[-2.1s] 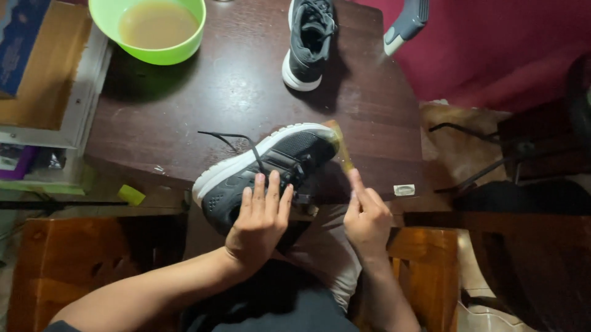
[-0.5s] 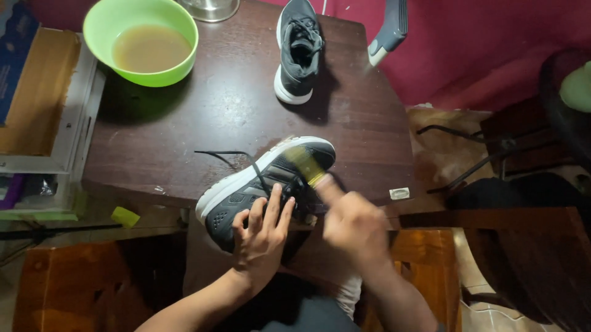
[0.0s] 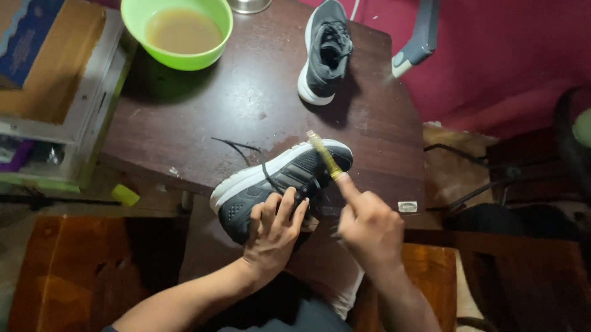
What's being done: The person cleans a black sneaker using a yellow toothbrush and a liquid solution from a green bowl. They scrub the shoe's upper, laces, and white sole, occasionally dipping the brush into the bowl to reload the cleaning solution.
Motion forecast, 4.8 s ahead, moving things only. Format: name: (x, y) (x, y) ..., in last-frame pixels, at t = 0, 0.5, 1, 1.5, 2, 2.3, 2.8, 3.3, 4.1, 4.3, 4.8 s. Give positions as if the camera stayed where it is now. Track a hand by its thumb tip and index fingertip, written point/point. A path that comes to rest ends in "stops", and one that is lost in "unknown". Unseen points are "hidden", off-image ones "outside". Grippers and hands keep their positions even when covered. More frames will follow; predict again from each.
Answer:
black sneaker with white sole: (280, 183) (280, 184) (278, 185) (279, 183) (280, 184) (281, 184) (281, 184) (281, 183) (282, 186) (277, 180) (245, 164)
yellow toothbrush: (331, 163) (326, 169) (353, 163) (364, 168) (345, 175) (359, 174) (343, 175) (354, 176) (349, 174) (376, 175) (356, 199)
left hand: (298, 207)/(308, 202) (300, 208)/(307, 203) (302, 211)/(305, 206) (297, 210)/(307, 206) (296, 210)/(307, 206) (300, 209)/(307, 207) (302, 211)/(307, 207) (297, 211)/(308, 205) (305, 208)/(307, 208) (287, 221)/(303, 202) (212, 190)/(247, 175)
right hand: (351, 208)/(342, 174) (356, 207)/(337, 175) (365, 201)/(364, 178) (372, 201)/(369, 180) (361, 218)/(354, 190) (371, 211)/(367, 186) (361, 213)/(356, 189) (365, 210)/(366, 189) (363, 216)/(360, 190) (385, 204)/(381, 185) (369, 227)/(365, 208)

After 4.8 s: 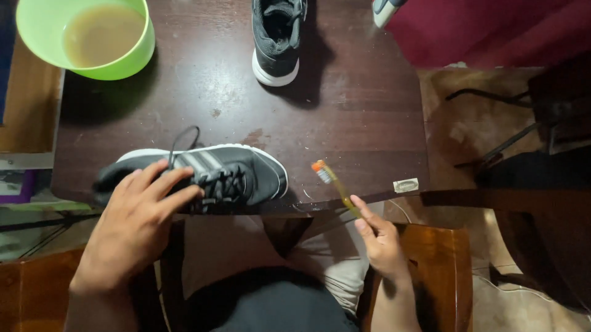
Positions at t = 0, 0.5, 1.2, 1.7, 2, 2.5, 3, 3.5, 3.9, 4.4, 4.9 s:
black sneaker with white sole: (196, 178) (187, 172) (189, 201) (188, 204) (187, 206) (187, 207) (190, 207) (188, 211) (180, 206) (186, 211) (189, 225)
yellow toothbrush: (341, 190) (333, 180) (294, 200) (297, 202) (302, 212) (306, 203) (294, 205) (283, 169) (222, 160) (233, 157) (271, 180)
left hand: (163, 213)/(198, 191) (251, 217)/(266, 135) (274, 228)/(255, 193) (246, 214)/(255, 196) (269, 231)/(253, 200) (253, 219)/(255, 199) (248, 217)/(257, 198) (273, 261)/(259, 204) (257, 277)/(256, 212) (177, 278)/(64, 311) (154, 221)/(132, 211)
right hand: (358, 220)/(354, 198) (352, 207)/(347, 186) (334, 224)/(314, 208) (342, 229)/(315, 209) (348, 241)/(321, 221) (352, 230)/(326, 209) (348, 238)/(313, 214) (339, 213)/(303, 181) (242, 196)/(240, 143) (232, 203)/(252, 157) (259, 227)/(279, 231)

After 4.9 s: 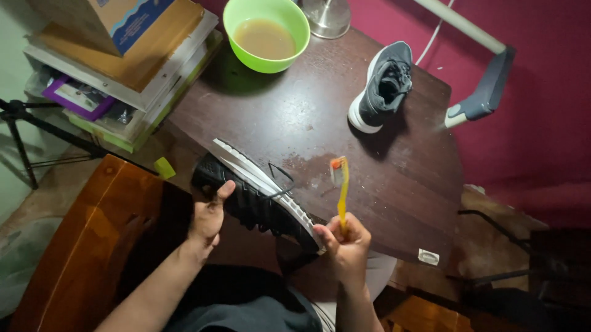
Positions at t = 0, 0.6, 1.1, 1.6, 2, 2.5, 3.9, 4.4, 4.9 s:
black sneaker with white sole: (257, 198) (247, 170) (253, 249) (261, 242) (263, 240) stops
yellow toothbrush: (344, 194) (260, 295) (355, 243) (329, 205) (334, 201) (320, 227) (318, 234) (333, 220) (342, 238)
left hand: (231, 182)/(207, 167) (218, 171)/(195, 140) (265, 207)/(264, 168) (280, 207)/(278, 167) (277, 206)/(275, 167) (272, 209)/(271, 169) stops
right hand: (317, 227)/(330, 238) outside/(269, 298) (359, 281)/(364, 252) (351, 242)/(339, 218) (351, 239)/(341, 210) (343, 257)/(328, 232) (353, 265)/(328, 237) (361, 262)/(344, 227) (368, 264)/(353, 242)

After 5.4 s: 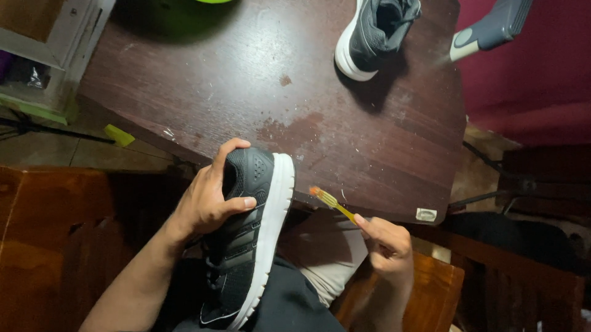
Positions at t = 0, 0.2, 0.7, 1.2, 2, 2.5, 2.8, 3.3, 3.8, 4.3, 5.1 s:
black sneaker with white sole: (248, 236) (248, 236) (248, 236) (248, 237) (250, 238) (255, 245) (247, 260) (245, 173) (222, 137) (239, 152) (242, 154)
yellow toothbrush: (342, 208) (315, 207) (321, 179) (325, 174) (313, 199) (343, 169) (398, 134) (410, 165) (427, 153) (430, 156) (327, 181)
left hand: (253, 202)/(246, 146) (253, 202)/(247, 147) (252, 208)/(245, 148) (256, 206)/(249, 145) (258, 202)/(248, 144) (271, 204)/(260, 148) (267, 216)/(257, 150) (272, 121)/(265, 61) (226, 63)/(216, 30) (248, 89)/(237, 55) (259, 105)/(241, 62)
right hand: (366, 230)/(355, 217) (356, 235)/(330, 213) (347, 205)/(334, 190) (346, 210)/(332, 189) (353, 221)/(327, 205) (375, 214)/(351, 194) (419, 191)/(409, 156) (414, 190)/(414, 166) (416, 171)/(413, 171) (418, 180)/(416, 176) (352, 203)/(339, 183)

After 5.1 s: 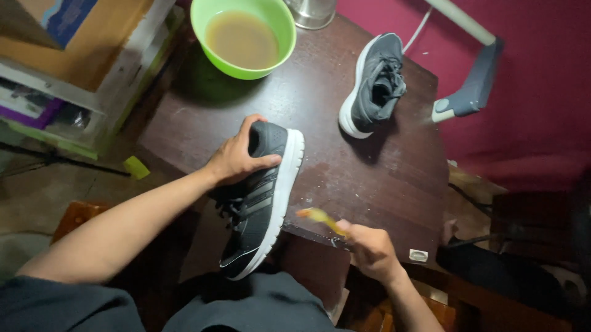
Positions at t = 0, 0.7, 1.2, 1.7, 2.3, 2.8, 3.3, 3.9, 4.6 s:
yellow toothbrush: (331, 223) (323, 171) (290, 213) (282, 229) (297, 189) (294, 186) (311, 170) (345, 148) (270, 45)
left hand: (278, 160)/(263, 124) (283, 161)/(275, 126) (278, 161)/(272, 129) (281, 160)/(277, 125) (280, 163)/(272, 121) (252, 175)/(274, 121) (255, 179)/(275, 121) (262, 169)/(273, 121) (267, 166)/(273, 122)
right hand: (352, 243)/(341, 225) (351, 195)/(334, 179) (336, 225)/(305, 218) (323, 246)/(296, 234) (331, 216)/(309, 198) (325, 218)/(306, 198) (345, 205)/(323, 184) (354, 181)/(355, 144) (291, 52)/(277, 42)

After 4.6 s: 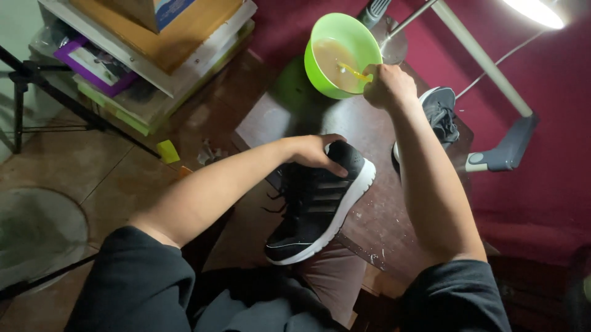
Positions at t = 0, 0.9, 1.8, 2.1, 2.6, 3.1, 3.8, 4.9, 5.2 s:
black sneaker with white sole: (319, 201) (317, 200) (315, 201) (315, 201) (316, 200) (315, 201) (309, 199) (325, 217) (322, 215)
yellow toothbrush: (358, 75) (364, 83) (367, 86) (385, 79) (363, 84) (369, 84) (410, 159) (364, 237) (358, 228)
left hand: (345, 175)/(344, 139) (345, 175)/(343, 141) (343, 176)/(342, 142) (343, 174)/(341, 142) (346, 175)/(343, 142) (345, 173)/(343, 142) (331, 170)/(340, 141) (331, 199)/(369, 156) (335, 200)/(370, 155)
right hand: (378, 85)/(363, 74) (369, 110)/(385, 79) (369, 114)/(388, 82) (383, 104)/(411, 75) (373, 112)/(381, 88) (383, 106)/(387, 87) (406, 182)/(399, 177) (383, 293)/(369, 248) (373, 294)/(366, 245)

